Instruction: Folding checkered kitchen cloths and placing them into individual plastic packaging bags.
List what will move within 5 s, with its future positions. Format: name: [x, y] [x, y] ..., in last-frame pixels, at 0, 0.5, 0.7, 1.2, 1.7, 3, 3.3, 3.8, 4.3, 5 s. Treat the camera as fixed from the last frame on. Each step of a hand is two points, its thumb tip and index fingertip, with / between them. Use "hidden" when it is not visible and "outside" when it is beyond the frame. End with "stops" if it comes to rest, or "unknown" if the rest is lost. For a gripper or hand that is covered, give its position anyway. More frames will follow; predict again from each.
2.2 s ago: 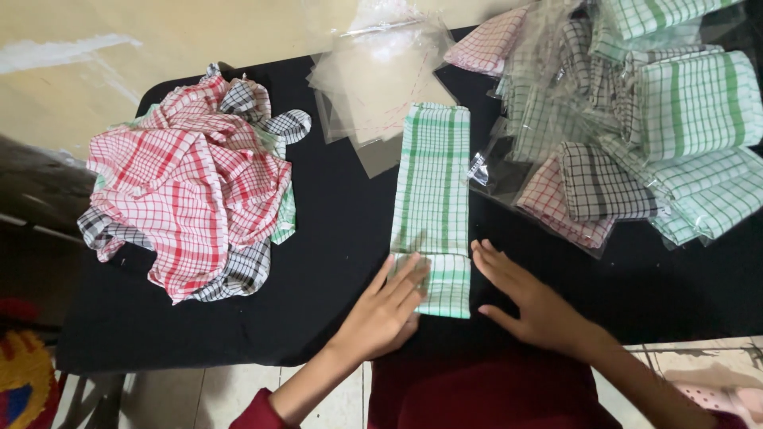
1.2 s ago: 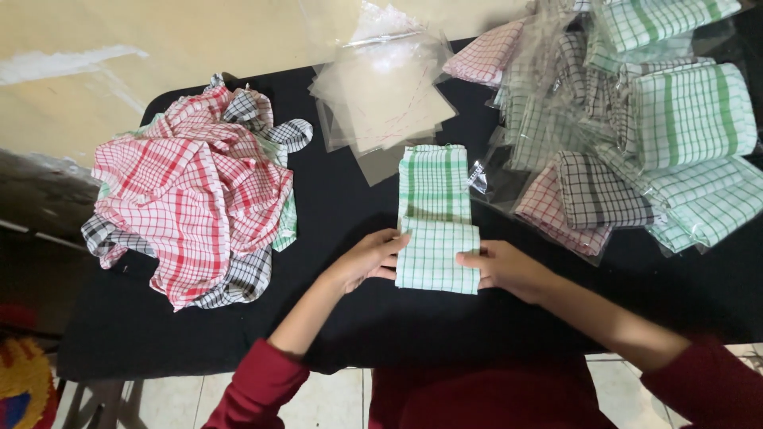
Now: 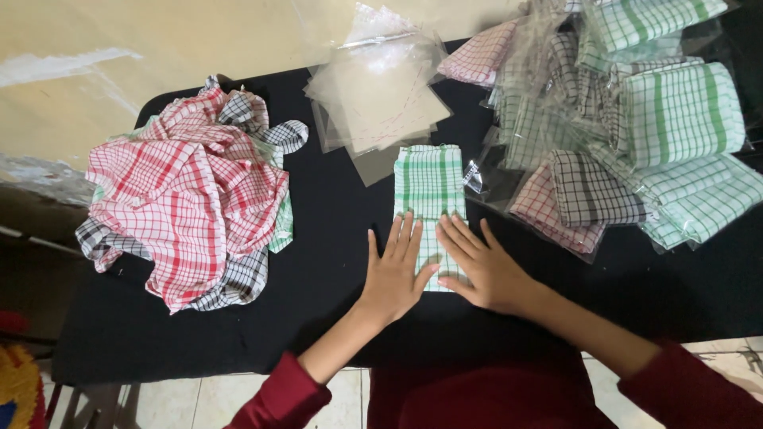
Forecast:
green and white checkered cloth: [430, 219] [432, 219] [432, 218] [433, 218] [428, 231] [414, 225] [424, 225] [426, 221] [425, 231] [425, 231]
clear plastic bag: [381, 93] [381, 93] [381, 93] [381, 93] [381, 93] [381, 93] [381, 93] [381, 93] [374, 97] [354, 86]
left hand: [437, 266]/[420, 225] [443, 291]/[441, 257] [440, 282]/[439, 256] [423, 276]/[434, 258] [386, 192]/[409, 196] [396, 213]/[383, 196] [435, 225]/[428, 192] [441, 226]/[414, 193] [396, 204]/[396, 190] [350, 176]/[374, 174]
right hand: [438, 284]/[434, 232] [484, 260]/[460, 229] [480, 264]/[455, 234] [467, 285]/[447, 235] [441, 247]/[440, 229] [414, 231]/[420, 189] [424, 228]/[421, 191] [431, 224]/[437, 187] [395, 125]/[389, 104] [383, 116]/[381, 117]

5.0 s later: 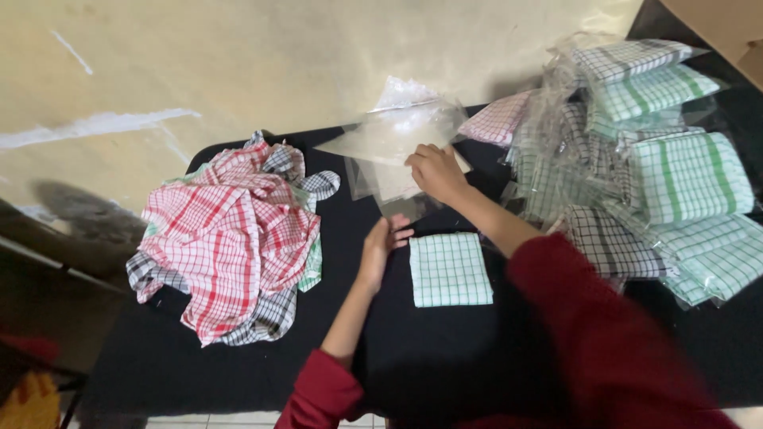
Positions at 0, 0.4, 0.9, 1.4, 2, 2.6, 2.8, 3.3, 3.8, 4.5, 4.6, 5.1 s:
green and white checkered cloth: [449, 269] [449, 269] [449, 269] [449, 269] [455, 280] [476, 211] [473, 166] [455, 206] [461, 222] [461, 240] [462, 240] [467, 247]
clear plastic bag: [391, 141] [377, 239] [455, 285] [457, 297] [434, 319] [436, 308] [438, 303] [445, 300] [445, 300] [452, 295] [454, 295] [466, 266]
left hand: [382, 219]/[403, 217] [337, 213]/[388, 228] [417, 267]/[441, 250] [430, 264]/[440, 258] [423, 243]/[449, 247] [429, 275]/[444, 249] [427, 273]/[440, 242] [425, 270]/[434, 235] [424, 263]/[431, 228] [429, 264]/[435, 230] [431, 264]/[437, 230] [445, 240]/[446, 202]
right hand: [413, 166]/[411, 168] [420, 257]/[417, 262] [473, 229]/[465, 238] [471, 227]/[455, 214] [444, 260]/[450, 246] [474, 211]/[467, 192] [487, 156]/[479, 139] [460, 199]/[456, 178] [464, 211]/[453, 188] [453, 217]/[439, 205] [451, 216]/[439, 202] [456, 217]/[453, 196]

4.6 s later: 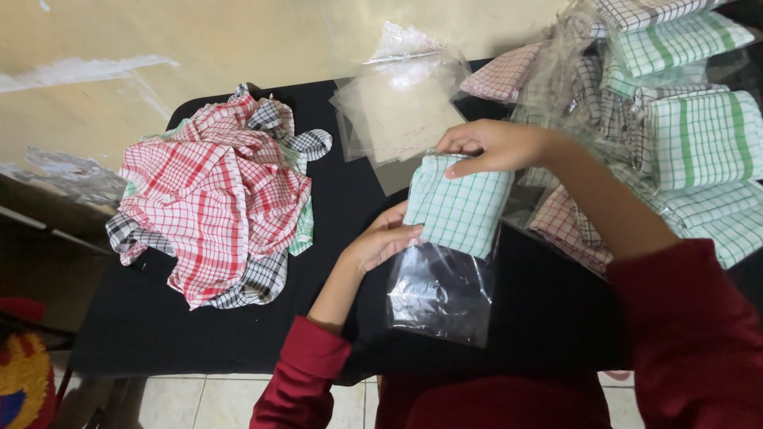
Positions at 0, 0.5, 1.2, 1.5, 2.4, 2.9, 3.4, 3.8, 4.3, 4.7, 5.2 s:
green and white checkered cloth: [458, 205] [463, 212] [482, 176] [474, 172] [471, 162] [464, 198] [457, 253] stops
clear plastic bag: [447, 262] [460, 233] [483, 168] [475, 163] [468, 148] [462, 188] [457, 235] stops
left hand: [424, 230]/[431, 195] [440, 205]/[442, 164] [460, 157]/[472, 109] [451, 150]/[454, 87] [438, 131]/[441, 121] [429, 150]/[423, 144] [408, 181]/[384, 173] [449, 242]/[446, 210] [455, 253]/[443, 214] [439, 233]/[429, 199] [415, 225]/[413, 228]
right hand: [447, 179]/[435, 164] [453, 180]/[450, 156] [523, 105]/[538, 42] [519, 136]/[511, 107] [506, 141]/[520, 120] [504, 141]/[507, 125] [494, 171]/[514, 147] [458, 251]/[462, 211] [451, 259]/[461, 216] [468, 236]/[470, 198] [482, 235]/[494, 235]

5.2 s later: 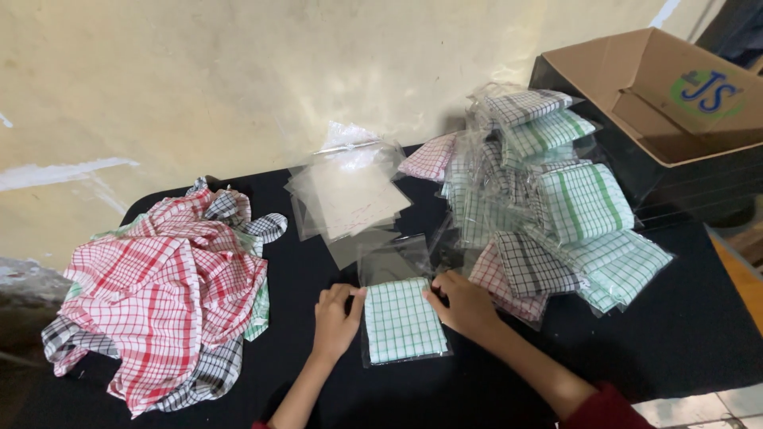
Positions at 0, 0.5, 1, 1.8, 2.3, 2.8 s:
green and white checkered cloth: [403, 319] [399, 319] [394, 260] [444, 133] stops
clear plastic bag: [402, 303] [399, 298] [389, 236] [444, 133] stops
red and white checkered cloth: [138, 312] [138, 312] [138, 312] [138, 312] [138, 312] [200, 281]
left hand: [363, 293]/[364, 296] [360, 291]/[363, 277] [328, 275]/[344, 265] [337, 278]/[340, 265] [252, 281]/[228, 275] [273, 294]/[281, 279]
right hand: [426, 295]/[437, 295] [424, 289]/[428, 273] [422, 222]/[414, 224] [396, 249]/[386, 246] [397, 327]/[411, 333] [399, 319]/[406, 330]

